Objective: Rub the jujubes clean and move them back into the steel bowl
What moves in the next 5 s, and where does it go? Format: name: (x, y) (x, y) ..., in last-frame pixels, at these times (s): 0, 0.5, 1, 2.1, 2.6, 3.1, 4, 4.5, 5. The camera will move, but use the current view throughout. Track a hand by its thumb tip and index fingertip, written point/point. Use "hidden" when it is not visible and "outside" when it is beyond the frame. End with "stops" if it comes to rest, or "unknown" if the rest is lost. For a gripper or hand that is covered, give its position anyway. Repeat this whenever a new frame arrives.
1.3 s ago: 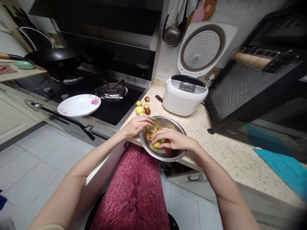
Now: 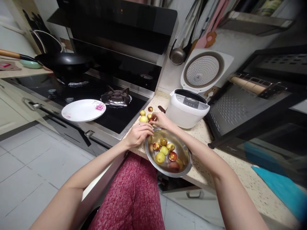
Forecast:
dark red jujube: (153, 118) (159, 120) (162, 138) (160, 143) stops
yellow-brown jujube: (150, 116) (150, 116) (150, 116) (150, 116) (150, 117) (154, 114) (171, 140) (176, 144) (172, 148)
right hand: (150, 123)/(151, 121) (160, 123)/(159, 119) (163, 142)/(159, 138) (161, 122)/(158, 121) (151, 120)/(148, 118) (154, 117)/(152, 115) (173, 145)/(168, 139) (178, 147)/(174, 144) (175, 150)/(167, 148)

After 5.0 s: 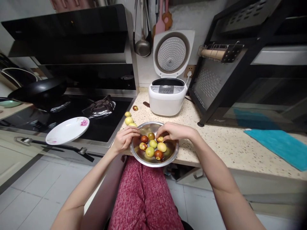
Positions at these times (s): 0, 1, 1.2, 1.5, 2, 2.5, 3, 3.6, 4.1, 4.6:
small yellow-green jujube: (128, 114) (128, 114) (128, 114) (127, 116) (133, 114) (148, 140) (149, 142) stops
left hand: (131, 136)/(141, 137) (123, 115)/(129, 108) (125, 116)/(131, 112) (126, 117)/(131, 115) (135, 118)/(134, 111) (149, 145)/(155, 138) (148, 143)/(154, 142) (140, 119)/(143, 114) (123, 111)/(128, 108) (118, 111)/(124, 107)
right hand: (163, 140)/(155, 141) (152, 132)/(150, 134) (151, 133)/(149, 135) (152, 129)/(149, 131) (151, 129)/(149, 131) (151, 126)/(149, 129) (151, 127)/(149, 129) (151, 127)/(149, 129) (152, 122)/(148, 123) (137, 111)/(132, 107)

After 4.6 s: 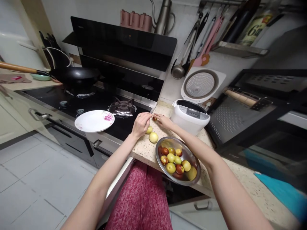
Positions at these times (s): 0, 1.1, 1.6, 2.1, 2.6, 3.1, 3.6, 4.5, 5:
red-brown spotted jujube: (155, 119) (175, 145) (186, 156) (185, 156) (180, 151) hidden hidden hidden hidden
large pale yellow fruit: (153, 137) (153, 137) (154, 138) (155, 137) (153, 136) (165, 139) (170, 145) (174, 150) (176, 151)
large pale yellow fruit: (149, 130) (149, 130) (149, 130) (149, 130) (149, 130) (149, 130) (149, 130) (150, 128) (163, 131)
left hand: (149, 119)/(154, 117) (151, 125)/(155, 125) (153, 136)/(159, 135) (156, 142)/(159, 135) (156, 142)/(158, 133) (167, 149)/(168, 134) (172, 154)/(170, 140) (151, 132)/(153, 127) (160, 134)/(162, 126)
right hand: (157, 121)/(152, 116) (176, 149)/(171, 143) (187, 160)/(179, 155) (186, 159)/(179, 156) (183, 155)/(176, 150) (176, 148)/(170, 140) (175, 150)/(168, 144) (177, 157)/(171, 146) (175, 157)/(169, 144)

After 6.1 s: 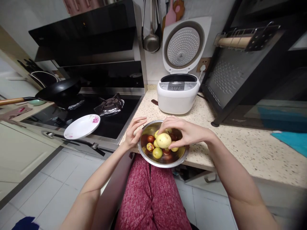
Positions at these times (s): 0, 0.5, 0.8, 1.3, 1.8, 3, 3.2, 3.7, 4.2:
steel bowl: (163, 144) (163, 144) (163, 144) (163, 144) (163, 144) (164, 125) (164, 122) (156, 116) (158, 112)
large pale yellow fruit: (164, 141) (164, 147) (164, 149) (167, 155) (167, 155) (167, 155) (167, 155) (167, 155) hidden
left hand: (141, 130)/(146, 122) (141, 130)/(149, 124) (141, 130)/(150, 125) (141, 131)/(150, 126) (157, 174)/(167, 154) (155, 138)/(150, 118) (157, 137)/(151, 117) (157, 128)/(148, 110) (156, 128)/(148, 113)
right hand: (167, 150)/(158, 136) (167, 153)/(155, 147) (169, 158)/(155, 150) (167, 133)/(161, 127) (167, 123)/(165, 122) (176, 114)/(173, 108) (177, 113)/(172, 105) (163, 106)/(160, 100) (161, 102)/(158, 97)

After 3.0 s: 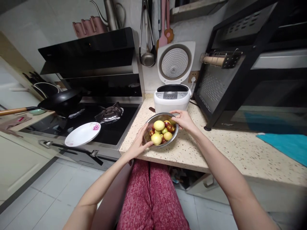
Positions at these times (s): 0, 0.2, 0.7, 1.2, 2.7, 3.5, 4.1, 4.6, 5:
steel bowl: (161, 130) (161, 128) (154, 123) (156, 119) (167, 124) (188, 145) (174, 154) (166, 156) (167, 156)
left hand: (153, 143)/(149, 124) (155, 142)/(149, 123) (155, 133)/(147, 117) (154, 133)/(146, 120) (161, 149)/(165, 138) (157, 142)/(162, 140) (151, 135)/(155, 129) (146, 135)/(148, 130) (147, 139)/(150, 135)
right hand: (171, 120)/(168, 115) (172, 119)/(167, 112) (160, 113)/(156, 108) (158, 110)/(155, 106) (168, 113)/(162, 110) (204, 139)/(199, 127) (186, 148)/(183, 137) (156, 129)/(154, 125) (152, 137)/(148, 128)

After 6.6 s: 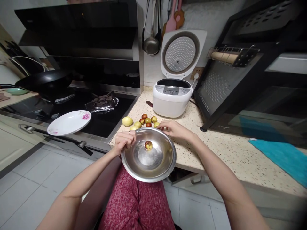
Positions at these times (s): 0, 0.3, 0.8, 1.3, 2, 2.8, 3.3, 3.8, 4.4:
light green jujube: hidden hidden hidden (159, 121) (156, 142) (153, 148) stops
left hand: (127, 141)/(126, 151) (129, 144)/(126, 152) (129, 144)/(127, 151) (133, 144)/(129, 152) (133, 143)/(130, 152) (128, 148)/(132, 158) (122, 141)/(124, 154) (125, 139)/(124, 153) (126, 141)/(124, 154)
right hand: (159, 132)/(155, 131) (157, 131)/(152, 132) (154, 131)/(152, 134) (159, 125)/(157, 118) (159, 148)/(154, 143) (161, 123)/(156, 123) (158, 128)/(153, 124) (157, 128)/(153, 124) (160, 125)/(156, 121)

